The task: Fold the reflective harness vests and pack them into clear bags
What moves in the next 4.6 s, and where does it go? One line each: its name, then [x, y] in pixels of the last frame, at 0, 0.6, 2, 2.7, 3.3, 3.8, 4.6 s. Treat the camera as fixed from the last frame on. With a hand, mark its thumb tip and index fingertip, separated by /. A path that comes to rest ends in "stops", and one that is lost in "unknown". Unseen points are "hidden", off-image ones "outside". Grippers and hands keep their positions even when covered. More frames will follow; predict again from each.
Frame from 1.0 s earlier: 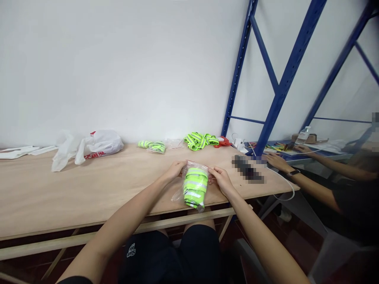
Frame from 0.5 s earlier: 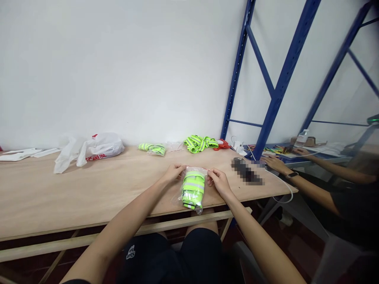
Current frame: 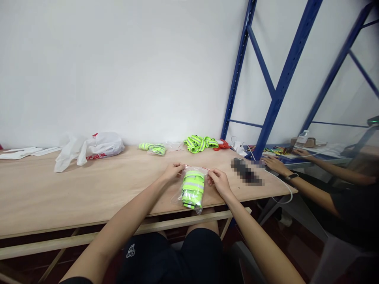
folded reflective vest in clear bag: [193, 189] [192, 190] [193, 194] stops
left hand: [187, 167]/[185, 170] [189, 167]/[184, 170] [194, 171]/[192, 174] [195, 173]/[193, 174] [195, 174]/[195, 175] [198, 176]/[195, 177] [195, 174]/[192, 175]
right hand: [207, 171]/[209, 177] [206, 172]/[208, 178] [204, 174]/[206, 180] [203, 174]/[205, 180] stops

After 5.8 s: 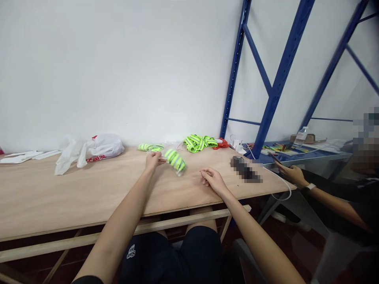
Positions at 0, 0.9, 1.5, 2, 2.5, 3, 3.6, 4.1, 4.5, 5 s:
folded reflective vest in clear bag: [175, 161] [157, 156] [130, 159] [129, 156] [128, 153] stops
neon reflective harness vest: [194, 144] [194, 144] [194, 144] [194, 144] [194, 144] [194, 144] [198, 142] [190, 155] [174, 169] [172, 167]
left hand: [163, 154]/[163, 157] [148, 166]/[154, 156] [124, 164]/[122, 157] unknown
right hand: [201, 172]/[201, 173] [199, 175]/[200, 179] [199, 176]/[200, 180] [197, 179]/[198, 183] [190, 172]/[191, 175] [188, 169]/[189, 171] [201, 171]/[201, 173] [202, 167]/[202, 157] [195, 167]/[194, 159] [183, 179]/[180, 171]

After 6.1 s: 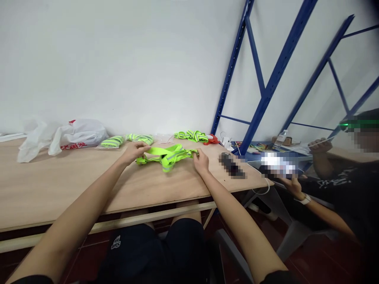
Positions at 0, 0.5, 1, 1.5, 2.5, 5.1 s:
neon reflective harness vest: [168, 156] [175, 159] [182, 162] [182, 162] [183, 164] [172, 162]
left hand: [151, 146]/[147, 151] [135, 150]/[138, 150] [141, 160]/[144, 161] [142, 161]/[145, 161] [143, 160]/[145, 161] [146, 153]/[148, 151]

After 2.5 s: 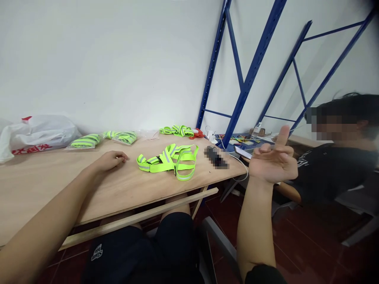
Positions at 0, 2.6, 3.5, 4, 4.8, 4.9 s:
neon reflective harness vest: [170, 160] [158, 159] [159, 160] [163, 159] [179, 167] [181, 167]
left hand: [126, 159]/[128, 160] [129, 152]/[131, 150] [153, 171]/[156, 164] [139, 154]/[141, 157] [157, 175]/[159, 165] [159, 175]/[161, 168]
right hand: [281, 154]/[273, 151] [246, 149]/[239, 143] [175, 173]/[168, 165] [181, 171]/[177, 164] unknown

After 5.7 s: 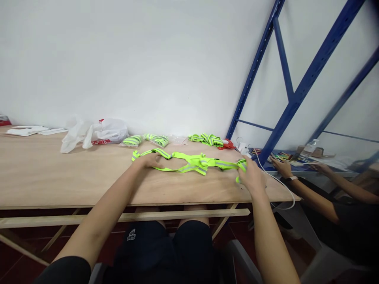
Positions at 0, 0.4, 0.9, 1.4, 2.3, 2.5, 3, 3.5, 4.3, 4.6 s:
neon reflective harness vest: [194, 163] [186, 168] [187, 172] [183, 170] [183, 168] [183, 168] [184, 167] [180, 158] [188, 154] [180, 179]
left hand: [163, 167]/[162, 154] [155, 161]/[151, 159] [183, 176]/[179, 177] [177, 180]/[173, 177] [179, 175]/[179, 169] [179, 172]/[175, 170] [179, 166]/[175, 166] [176, 152]/[172, 150] [194, 144]/[192, 143] [179, 177]/[167, 182]
right hand: [240, 167]/[242, 158] [240, 161]/[244, 157] [207, 175]/[203, 169] [205, 177]/[200, 177] [205, 177]/[202, 176] [207, 177]/[203, 172] [206, 177]/[201, 173] [209, 172]/[204, 167] [208, 163]/[207, 153] [200, 180]/[196, 173]

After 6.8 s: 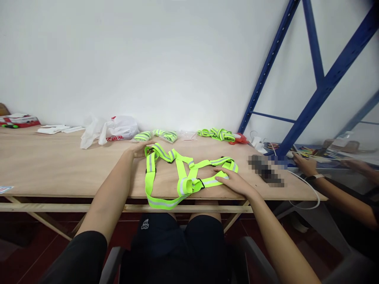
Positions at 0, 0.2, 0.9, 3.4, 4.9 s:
neon reflective harness vest: [187, 177] [187, 178] [185, 166] stops
left hand: [156, 144]/[156, 144] [150, 144]/[150, 140] [127, 133]/[123, 131] [128, 137]/[126, 139] [130, 140]/[129, 144]
right hand: [216, 177]/[212, 170] [216, 177]/[212, 170] [221, 173]/[218, 167] [191, 194]/[187, 181] [190, 194]/[188, 181]

